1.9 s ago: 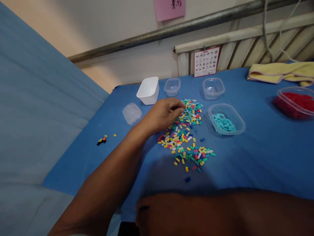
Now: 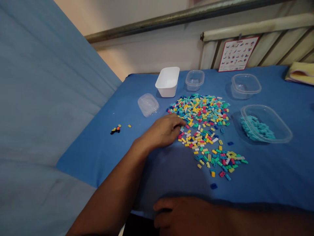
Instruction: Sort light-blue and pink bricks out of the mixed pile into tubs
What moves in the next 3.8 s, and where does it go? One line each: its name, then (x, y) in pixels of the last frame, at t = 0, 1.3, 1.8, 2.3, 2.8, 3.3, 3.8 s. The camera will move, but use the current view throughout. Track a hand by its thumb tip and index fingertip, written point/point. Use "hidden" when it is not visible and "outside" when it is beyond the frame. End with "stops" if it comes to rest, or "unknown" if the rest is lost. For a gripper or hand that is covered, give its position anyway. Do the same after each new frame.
left hand: (178, 127)/(186, 126) (183, 128)/(190, 129) (184, 130)/(190, 132) (175, 122)/(184, 121) (173, 115)/(178, 115) (175, 122)/(179, 120) (176, 128)/(179, 124)

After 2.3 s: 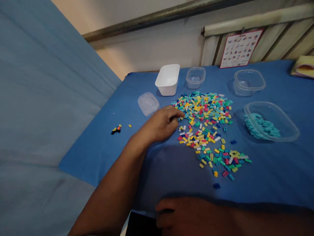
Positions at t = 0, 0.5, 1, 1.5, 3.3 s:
left hand: (176, 122)/(185, 120) (173, 114)/(178, 114) (176, 121)/(180, 119) (177, 127)/(180, 123) (209, 116)/(206, 120)
right hand: outside outside outside outside (162, 234)/outside

